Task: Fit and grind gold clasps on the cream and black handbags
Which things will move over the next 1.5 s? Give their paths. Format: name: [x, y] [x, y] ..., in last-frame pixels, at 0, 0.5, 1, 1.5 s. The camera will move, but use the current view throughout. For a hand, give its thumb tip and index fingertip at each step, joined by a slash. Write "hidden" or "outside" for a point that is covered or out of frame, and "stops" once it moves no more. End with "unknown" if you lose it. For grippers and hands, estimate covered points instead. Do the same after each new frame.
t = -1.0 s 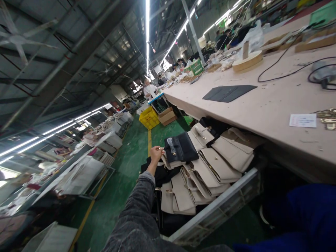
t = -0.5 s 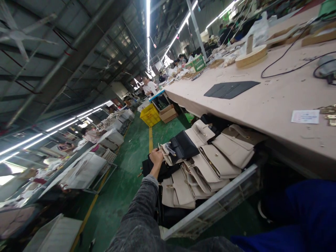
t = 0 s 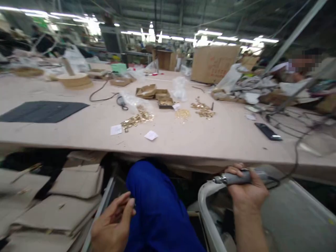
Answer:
grey corded electric rotary tool: [237, 178] [258, 152] [240, 147] [239, 141]
left hand: [133, 200]/[128, 193] [196, 209]/[199, 203] [195, 203]/[198, 197] [203, 199]/[203, 195]
right hand: [250, 167]/[242, 165] [267, 145]/[264, 149] [240, 138]/[249, 142] [242, 134]/[245, 141]

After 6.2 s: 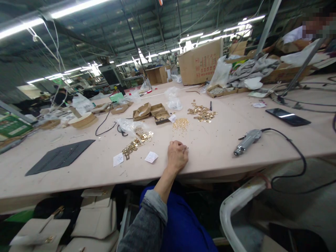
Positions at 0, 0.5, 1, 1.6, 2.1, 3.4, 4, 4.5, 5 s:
cream handbag with wrapped handle: hidden hidden hidden [255, 238] outside [185, 218] hidden hidden hidden
gold clasp plate: hidden hidden hidden hidden hidden hidden hidden [206, 120] [193, 162]
left hand: [186, 150]/[188, 149] [196, 150]/[196, 153] [225, 214]/[224, 201] [238, 235]/[240, 218] outside/[188, 239] unknown

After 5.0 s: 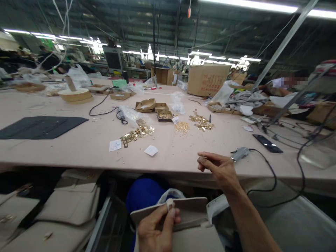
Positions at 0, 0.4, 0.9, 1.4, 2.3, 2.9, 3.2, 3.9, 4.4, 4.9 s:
cream handbag with wrapped handle: hidden outside outside outside outside outside outside outside outside [186, 223]
gold clasp plate: [200, 160] [188, 194] [185, 220] [184, 221] [182, 224] [185, 219] [184, 214] [183, 200] [178, 183] [179, 177]
right hand: [200, 159]/[198, 153] [191, 196]/[188, 188] [189, 215]/[186, 210] [185, 212]/[182, 212] [181, 213]/[179, 214] [188, 216]/[178, 219] [187, 218]/[185, 228] [186, 200]/[187, 211] [178, 182]/[181, 190] [181, 174]/[182, 180]

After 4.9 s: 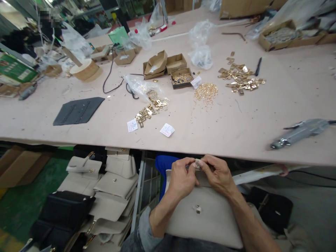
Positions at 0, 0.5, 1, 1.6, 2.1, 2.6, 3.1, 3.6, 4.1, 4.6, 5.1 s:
cream handbag with wrapped handle: [202, 212] [201, 213] [198, 219] [196, 219] [193, 219] [186, 205] [180, 202] [188, 220] [185, 215] [185, 191] [184, 189]
gold clasp plate: [197, 165] [197, 164] [194, 167] [193, 165] [192, 166] [186, 170] [183, 167] [186, 165] [185, 165] stops
left hand: [198, 164]/[201, 163] [203, 166]/[203, 164] [200, 170]/[201, 167] [194, 169]/[196, 166] [196, 168]/[195, 167] [190, 169]/[191, 174] [188, 166]/[189, 171] [188, 166]/[189, 169] [187, 167]/[189, 169] [186, 162]/[185, 166] unknown
right hand: [200, 162]/[200, 168] [199, 161]/[200, 168] [196, 172]/[196, 170] [192, 168]/[196, 169] [191, 164]/[194, 167] [184, 164]/[190, 173] [181, 165]/[188, 171] [184, 160]/[189, 168] [184, 159]/[189, 168] [181, 162]/[189, 169] [143, 127]/[140, 123]

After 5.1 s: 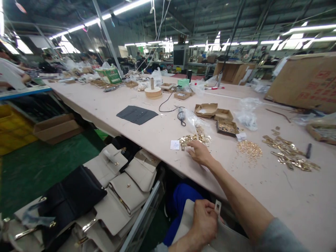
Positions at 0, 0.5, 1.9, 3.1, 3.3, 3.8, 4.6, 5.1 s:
cream handbag with wrapped handle: [214, 242] [213, 240] outside outside outside outside outside outside
gold clasp plate: [218, 207] [217, 206] [223, 207] [224, 212] stops
gold clasp backing frame: hidden [187, 144] [235, 205] [226, 211] stops
right hand: [189, 150]/[187, 146] [189, 144]/[188, 147] [237, 204]/[236, 201] [229, 207]/[227, 206] [230, 208]/[227, 206] [230, 208]/[226, 206] [231, 213]/[227, 206] [230, 214]/[227, 204]

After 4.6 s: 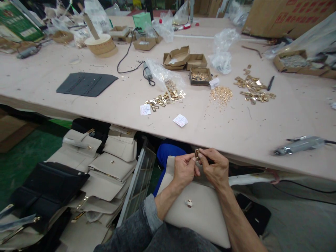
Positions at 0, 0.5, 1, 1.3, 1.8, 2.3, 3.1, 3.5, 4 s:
grey corded electric rotary tool: [300, 146] [300, 146] [300, 146] [300, 146] [299, 145] [299, 145] [266, 125] [252, 117] [251, 117]
cream handbag with wrapped handle: [194, 204] [194, 204] [192, 203] [193, 199] [194, 196] [194, 194] [196, 189] [195, 186] [195, 185]
left hand: [199, 156]/[202, 154] [198, 157]/[202, 154] [199, 156]/[202, 157] [202, 157]/[202, 162] [198, 156]/[198, 161] stops
right hand: [201, 154]/[198, 150] [200, 155]/[197, 149] [199, 154]/[196, 152] [198, 153]/[197, 155] [293, 137]/[317, 144] [296, 138]/[318, 146] unknown

